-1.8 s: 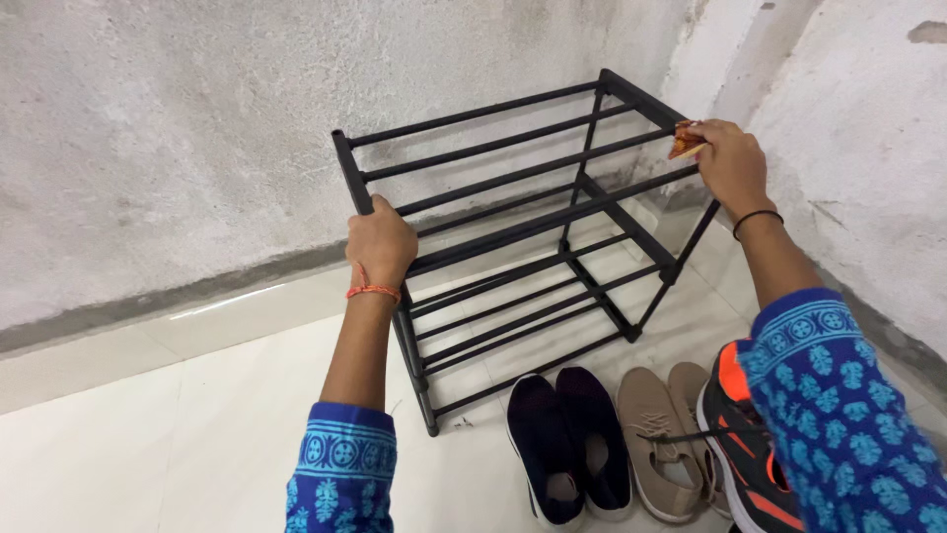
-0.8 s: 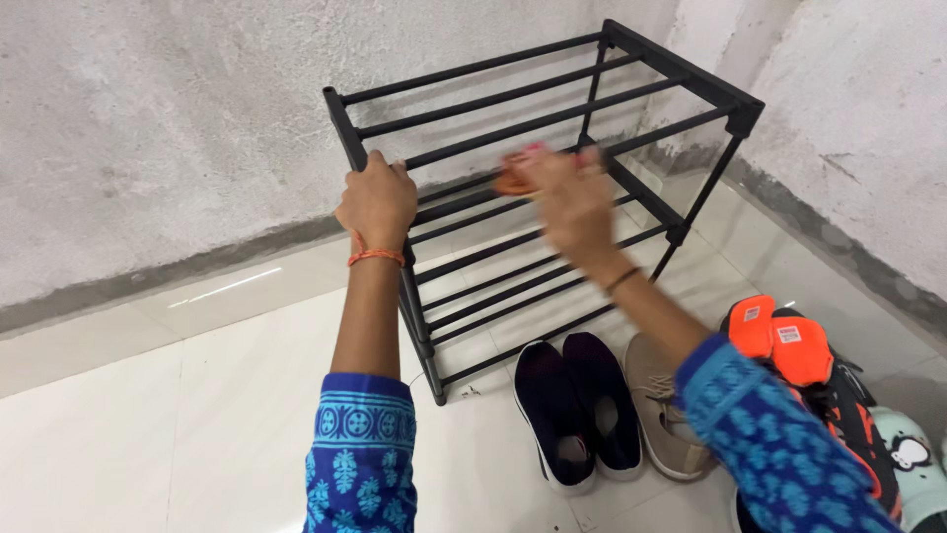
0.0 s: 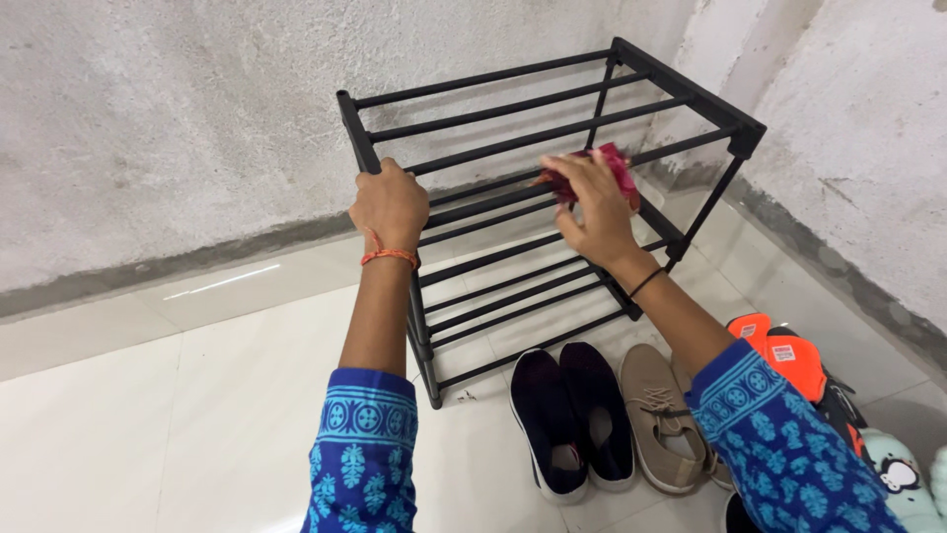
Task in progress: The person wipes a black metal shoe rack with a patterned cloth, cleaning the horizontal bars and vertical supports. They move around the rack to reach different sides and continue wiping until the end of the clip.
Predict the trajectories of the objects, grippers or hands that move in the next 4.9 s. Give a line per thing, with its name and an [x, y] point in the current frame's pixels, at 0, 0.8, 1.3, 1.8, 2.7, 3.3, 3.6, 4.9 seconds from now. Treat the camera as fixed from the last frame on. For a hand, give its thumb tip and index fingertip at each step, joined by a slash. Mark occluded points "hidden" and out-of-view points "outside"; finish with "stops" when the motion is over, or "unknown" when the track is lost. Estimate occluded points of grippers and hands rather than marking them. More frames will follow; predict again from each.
pink and orange patterned cloth: [599, 175] [614, 171] [571, 166] [581, 168] [507, 208] [680, 163] [619, 185] [547, 189]
left hand: [409, 175]/[392, 173] [488, 151]/[481, 150] [553, 149]/[541, 158] [515, 158]/[504, 126] [414, 165]/[368, 152] [419, 180]/[349, 162] [423, 176]/[348, 160] [421, 169]/[349, 160]
right hand: [565, 207]/[551, 167] [656, 97]/[620, 98] [630, 113]/[606, 113] [656, 94]/[632, 97] [445, 249]/[459, 205] [686, 118]/[689, 143] [629, 134]/[638, 156] [497, 218]/[492, 184]

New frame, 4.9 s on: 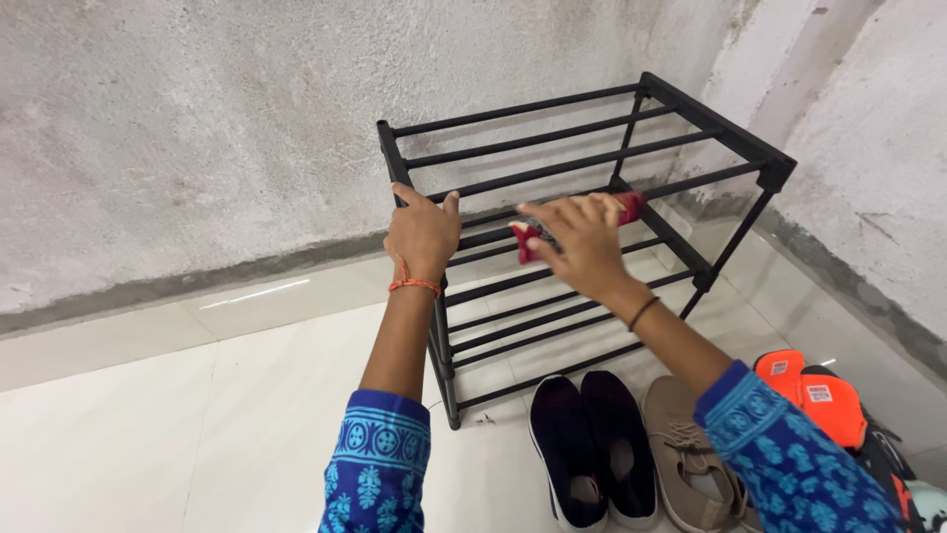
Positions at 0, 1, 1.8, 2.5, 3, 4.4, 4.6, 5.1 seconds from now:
pink and orange patterned cloth: [577, 219] [709, 186] [531, 232] [732, 174] [558, 223] [542, 213] [642, 176] [731, 169]
left hand: [455, 195]/[387, 184] [453, 209]/[391, 184] [457, 194]/[390, 186] [449, 207]/[389, 184] [453, 198]/[391, 182] [451, 191]/[384, 186] [452, 208]/[386, 184] [426, 216]/[368, 172]
right hand: [527, 244]/[524, 211] [651, 196]/[662, 183] [467, 263]/[468, 233] [709, 186]/[714, 170] [502, 238]/[502, 222] [524, 241]/[496, 223] [646, 187]/[619, 171] [736, 167]/[727, 146]

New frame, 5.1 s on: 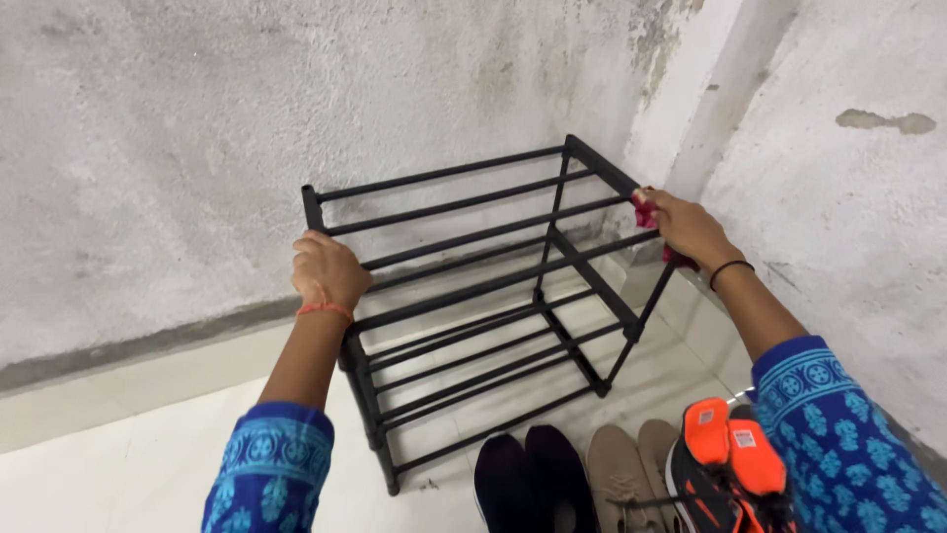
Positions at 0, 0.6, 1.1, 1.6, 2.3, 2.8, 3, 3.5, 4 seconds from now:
pink and orange patterned cloth: [651, 216] [600, 161] [495, 160] [361, 182] [339, 192] [364, 251] [401, 291] [694, 192] [581, 224]
left hand: [360, 271]/[296, 231] [339, 259]/[301, 224] [349, 261]/[311, 222] [395, 270]/[310, 220] [365, 224]/[311, 208] [302, 210]/[334, 222] [326, 204]/[315, 212] [365, 238]/[328, 224] [362, 237]/[327, 223]
right hand: [654, 214]/[646, 195] [587, 149]/[579, 132] [464, 167]/[469, 171] [318, 182]/[320, 184] [328, 218]/[322, 213] [357, 289]/[351, 281] [396, 323]/[397, 315] [657, 234]/[655, 207] [550, 259]/[548, 240]

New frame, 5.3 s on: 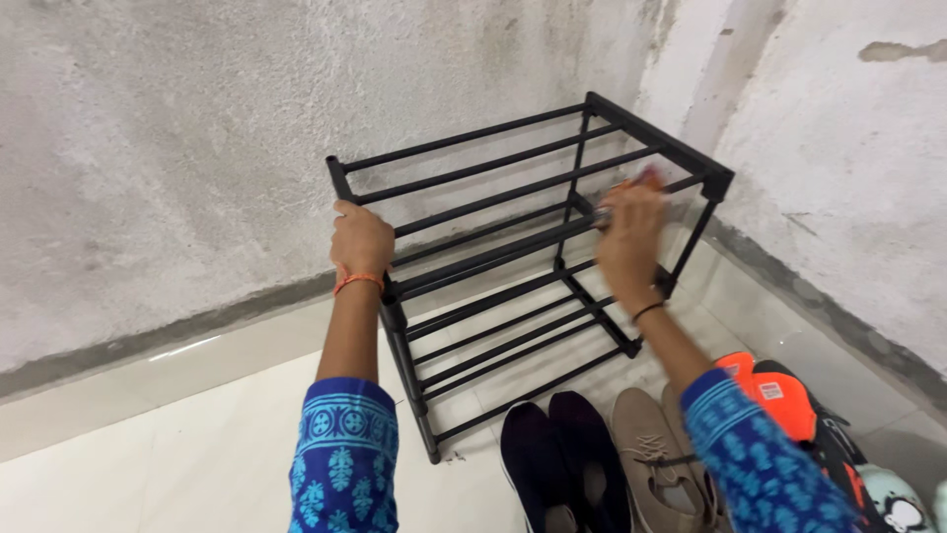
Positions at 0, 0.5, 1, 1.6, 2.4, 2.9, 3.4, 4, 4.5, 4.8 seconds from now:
pink and orange patterned cloth: [629, 192] [473, 250] [688, 173] [676, 147] [447, 237] [553, 192] [603, 175] [411, 244] [377, 165] [391, 205]
right hand: [617, 224]/[606, 201] [465, 275]/[445, 253] [700, 192]/[678, 167] [688, 160]/[672, 134] [427, 225]/[410, 211] [537, 206]/[533, 195] [582, 188]/[578, 179] [400, 239]/[377, 246] [383, 160]/[363, 146] [398, 198]/[377, 194]

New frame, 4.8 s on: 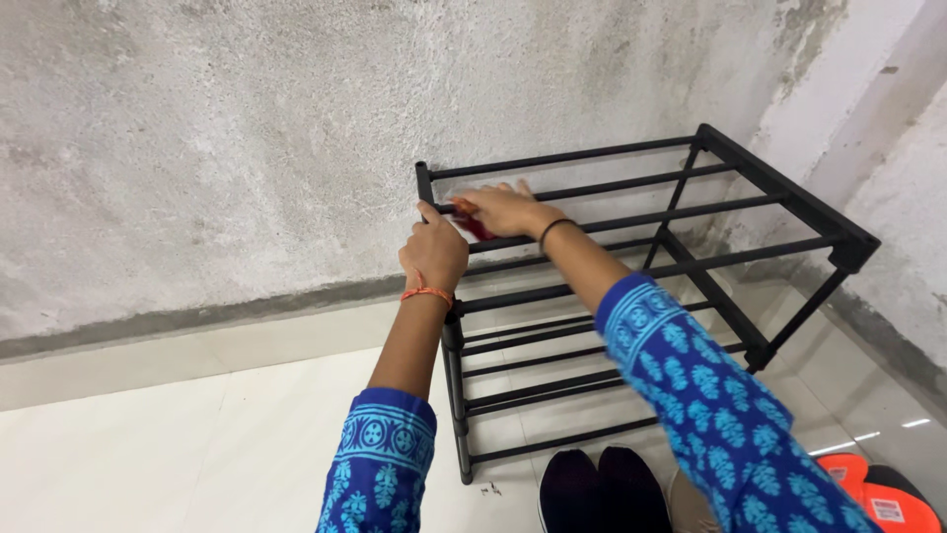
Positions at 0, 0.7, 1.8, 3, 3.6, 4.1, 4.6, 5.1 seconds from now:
pink and orange patterned cloth: [471, 219] [590, 198] [641, 181] [480, 142] [656, 144] [547, 152] [578, 159] [688, 134]
left hand: [445, 232]/[411, 201] [445, 216]/[413, 185] [480, 218]/[439, 181] [445, 199]/[412, 156] [443, 203]/[427, 164] [439, 200]/[426, 160] stops
right hand: [478, 213]/[459, 206] [598, 197]/[584, 188] [635, 191]/[648, 186] [475, 164]/[451, 157] [640, 161]/[634, 146] [540, 170]/[543, 157] [579, 161]/[562, 157] [684, 142]/[691, 131]

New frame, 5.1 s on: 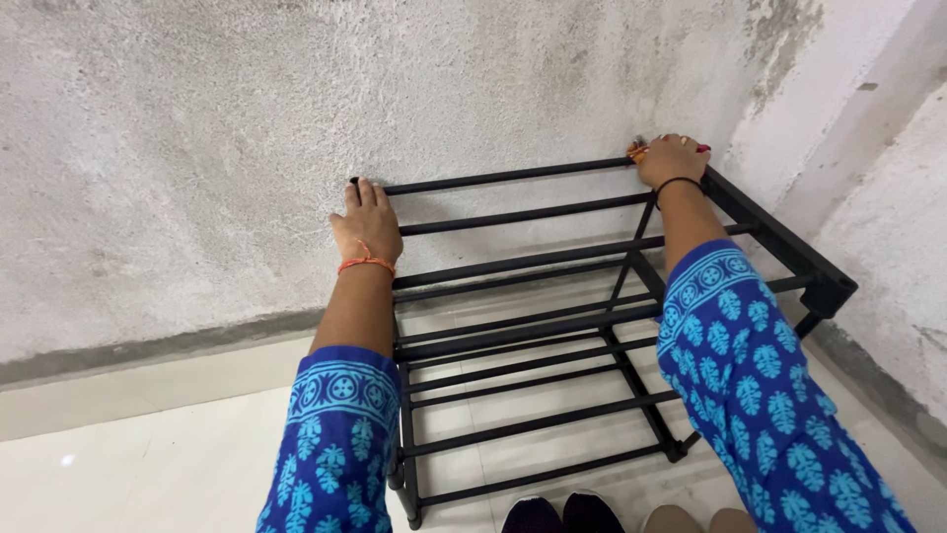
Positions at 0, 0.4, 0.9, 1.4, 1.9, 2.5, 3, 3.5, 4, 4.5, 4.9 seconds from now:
pink and orange patterned cloth: [656, 150] [657, 149] [681, 170] [786, 251] [770, 240] [923, 238] [736, 296] [445, 362] [719, 294] [790, 282] [794, 282]
left hand: [383, 226]/[373, 182] [382, 224]/[374, 182] [381, 224]/[367, 179] [389, 227]/[376, 182] [385, 253]/[362, 211] [392, 252]/[366, 213] [434, 258]/[418, 235] [460, 275]/[425, 257] [465, 284]/[422, 288] [462, 290]/[423, 298] [462, 296]/[414, 306]
right hand: [651, 159]/[658, 146] [655, 155]/[665, 147] [695, 183]/[682, 176] [827, 261]/[801, 246] [800, 253]/[797, 234] outside [696, 311]/[683, 297] [416, 398]/[425, 348] [691, 306]/[690, 289] [794, 269]/[785, 252] [763, 234]/[762, 223]

